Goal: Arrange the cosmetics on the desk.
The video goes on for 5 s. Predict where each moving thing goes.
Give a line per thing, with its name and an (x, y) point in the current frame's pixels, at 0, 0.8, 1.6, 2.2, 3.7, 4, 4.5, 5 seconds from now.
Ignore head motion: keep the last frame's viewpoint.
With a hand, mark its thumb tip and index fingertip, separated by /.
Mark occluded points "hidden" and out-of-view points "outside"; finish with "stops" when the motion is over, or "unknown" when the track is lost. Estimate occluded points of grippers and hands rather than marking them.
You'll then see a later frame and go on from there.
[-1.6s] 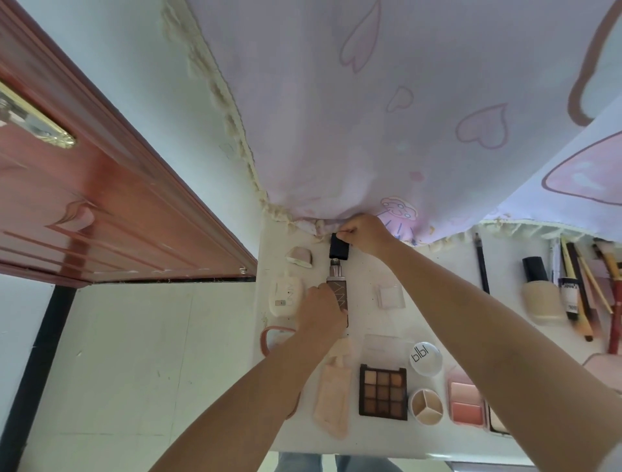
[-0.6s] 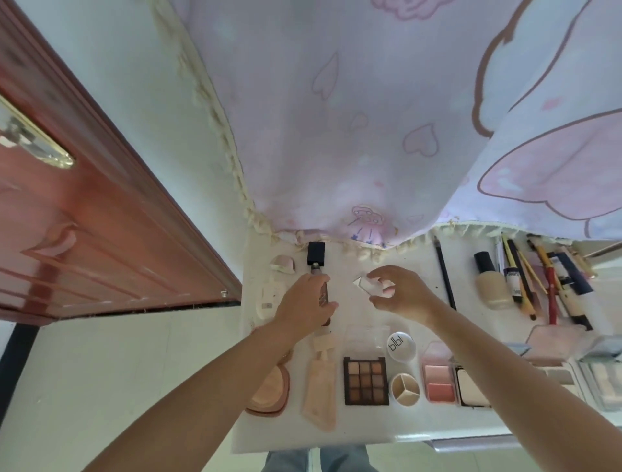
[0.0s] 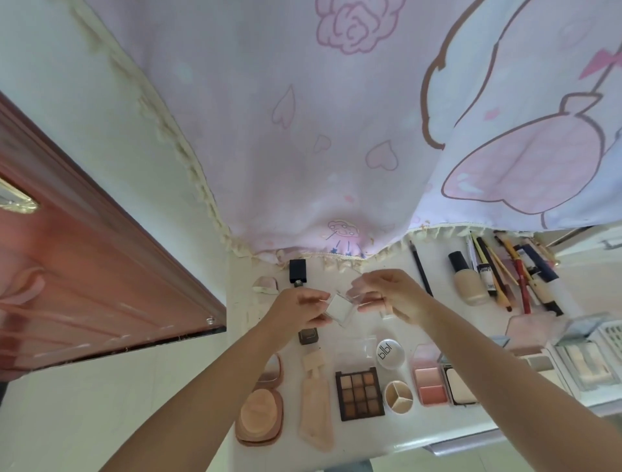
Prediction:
small clear compact with white powder: (340, 308) (340, 325) hidden hidden (344, 321) stops
clear-lidded pastel eyeshadow palette: hidden (393, 286) (404, 290) (430, 308) (390, 313) (390, 311) (392, 309) (402, 311)
long black makeup pencil: (422, 272) (422, 272) (422, 272) (422, 272) (422, 272) (422, 272) (426, 284) (445, 268)
left hand: (324, 305)/(330, 298) (306, 310)/(305, 310) (389, 309)/(364, 275) (429, 336)/(411, 294) (363, 319)/(360, 308) (366, 319)/(362, 310) (371, 317)/(367, 313) (427, 288)/(413, 280)
right hand: (358, 280)/(352, 289) (337, 289)/(336, 291) (409, 308)/(389, 279) (439, 321)/(413, 293) (385, 259)/(381, 268) (385, 259)/(370, 248) (426, 281)/(424, 268) (444, 269)/(448, 269)

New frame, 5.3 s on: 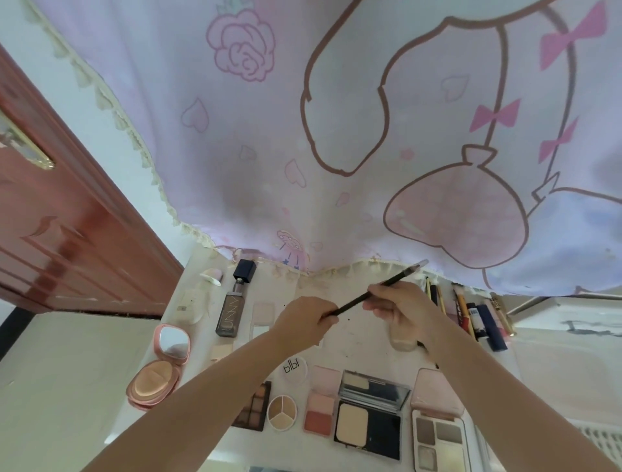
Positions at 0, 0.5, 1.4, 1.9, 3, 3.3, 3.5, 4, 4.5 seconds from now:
long black makeup pencil: (364, 297) (359, 301) (352, 300) (338, 312) (344, 311) (340, 332) (338, 336) (337, 336) (340, 330)
beige foundation bottle with black cap: (402, 333) (402, 333) (402, 333) (402, 333) (402, 333) (402, 333) (402, 333) (402, 325) (393, 308)
left hand: (336, 310)/(329, 323) (344, 314)/(353, 314) (324, 308)/(331, 324) (342, 299)/(319, 307) (346, 304)/(337, 308) (342, 328)/(336, 321) (343, 328)/(334, 322) (341, 320)/(331, 313) (356, 318)/(347, 303)
right hand: (368, 285)/(367, 290) (380, 269)/(382, 280) (374, 284)/(375, 294) (349, 316)/(363, 313) (392, 290)/(374, 282) (379, 288)/(369, 283) (361, 284)/(358, 286) (385, 290)/(395, 283) (394, 287)/(405, 293)

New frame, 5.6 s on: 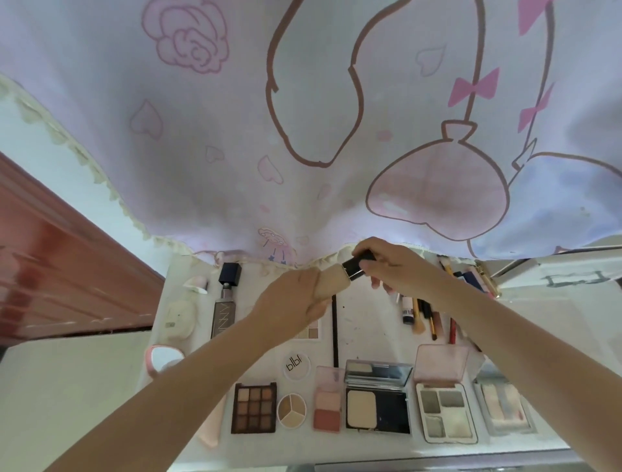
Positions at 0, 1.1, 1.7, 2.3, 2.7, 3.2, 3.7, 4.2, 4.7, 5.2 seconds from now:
beige foundation bottle with black cap: (336, 278) (360, 299) (371, 308) (367, 314) (363, 316) stops
slim white cosmetic pen: hidden hidden hidden (396, 295) (396, 295) (396, 295) (398, 285) (404, 253) (352, 230) (394, 233)
left hand: (331, 285)/(323, 266) (351, 316)/(345, 309) (366, 318)/(359, 315) (357, 322)/(350, 325) (352, 321)/(345, 326) (349, 317)/(341, 319) (364, 297)/(359, 283) (372, 270)/(358, 267) (350, 219)/(361, 224) (374, 229)/(367, 233)
right hand: (357, 257)/(352, 264) (380, 282)/(369, 275) (380, 277)/(384, 275) (362, 280)/(363, 282) (361, 279)/(362, 284) (366, 272)/(364, 277) (422, 280)/(415, 273) (423, 263)/(416, 255) (427, 253)/(420, 251) (408, 208)/(419, 237)

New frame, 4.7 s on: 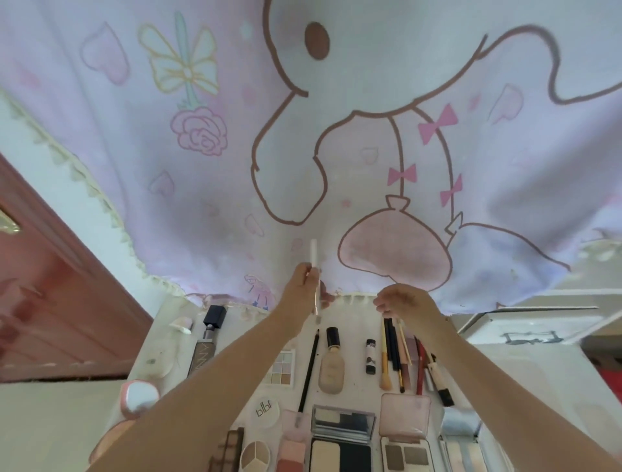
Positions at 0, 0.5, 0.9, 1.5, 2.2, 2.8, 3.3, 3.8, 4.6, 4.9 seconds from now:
slim white cosmetic pen: (316, 277) (344, 280) (353, 275) (346, 210) (351, 226) (360, 284) (367, 296) (363, 322) (355, 307) (354, 306)
left hand: (316, 268)/(325, 274) (331, 276)/(328, 280) (333, 272)/(333, 282) (330, 208)/(326, 217) (327, 227)/(316, 232) (347, 282)/(336, 287) (350, 308)/(341, 315) (357, 334)/(354, 335) (352, 321)/(349, 321) (338, 324)/(341, 315)
right hand: (382, 301)/(374, 299) (359, 261)/(367, 285) (365, 252)/(375, 273) (358, 185)/(373, 211) (368, 212)/(362, 216) (380, 272)/(380, 276) (378, 282)/(376, 281) (394, 334)/(387, 330) (382, 346)/(380, 348) (366, 337)/(375, 333)

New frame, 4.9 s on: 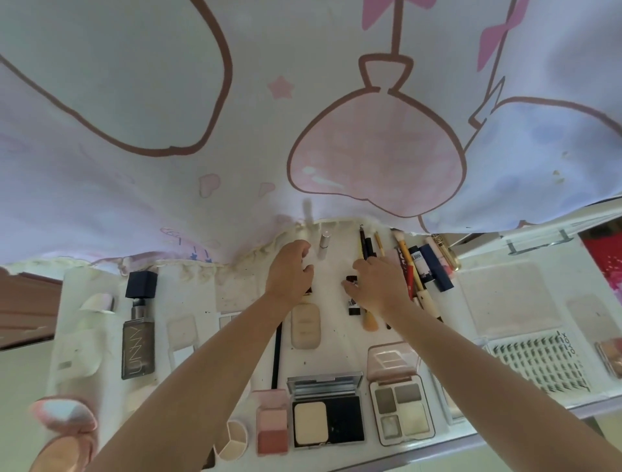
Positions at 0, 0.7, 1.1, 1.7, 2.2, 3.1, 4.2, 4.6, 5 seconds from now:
white makeup stick with black ends: (353, 296) (345, 295) (320, 286) (266, 266) (312, 292) (332, 294) (336, 287) (321, 287) (320, 291)
left hand: (306, 265)/(309, 252) (331, 313)/(321, 280) (299, 287)/(299, 263) (257, 269)/(279, 258) (297, 289)/(301, 286) (279, 258)/(281, 317) (292, 267)/(297, 295) (287, 269)/(297, 297) (284, 274)/(291, 310)
right hand: (343, 274)/(353, 265) (360, 283)/(354, 278) (339, 285)/(340, 284) (343, 265)/(334, 279) (332, 254)/(336, 295) (332, 258)/(346, 305) (334, 278)/(333, 286) (341, 285)/(338, 277) (341, 284)/(337, 277)

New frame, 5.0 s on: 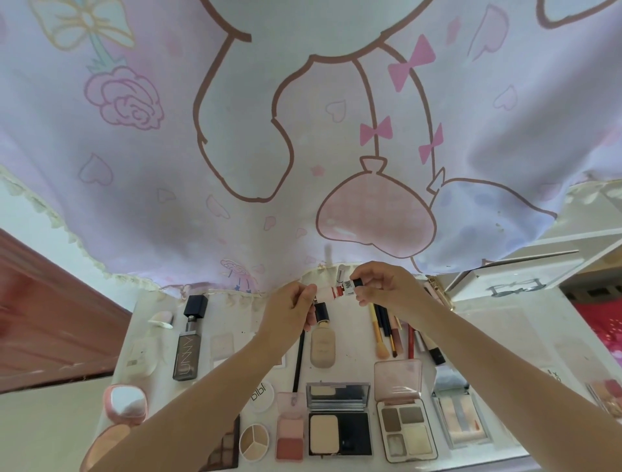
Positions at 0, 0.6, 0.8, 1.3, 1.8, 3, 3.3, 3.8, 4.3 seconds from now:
white makeup stick with black ends: (335, 291) (347, 299) (352, 299) (349, 300) (349, 304) (365, 313) (348, 300) (340, 302) (339, 304)
left hand: (312, 282)/(316, 304) (328, 309)/(338, 308) (333, 312)/(343, 307) (331, 314)/(338, 308) (334, 317)/(343, 311) (337, 332)/(339, 320) (300, 322)/(303, 317) (298, 317)/(297, 305) (329, 321)/(331, 308)
right hand: (350, 290)/(347, 279) (363, 289)/(352, 278) (369, 286)/(359, 279) (366, 285)/(358, 274) (364, 295)/(355, 285) (355, 325)/(370, 286) (340, 307)/(351, 273) (334, 309)/(343, 284) (380, 326)/(388, 327)

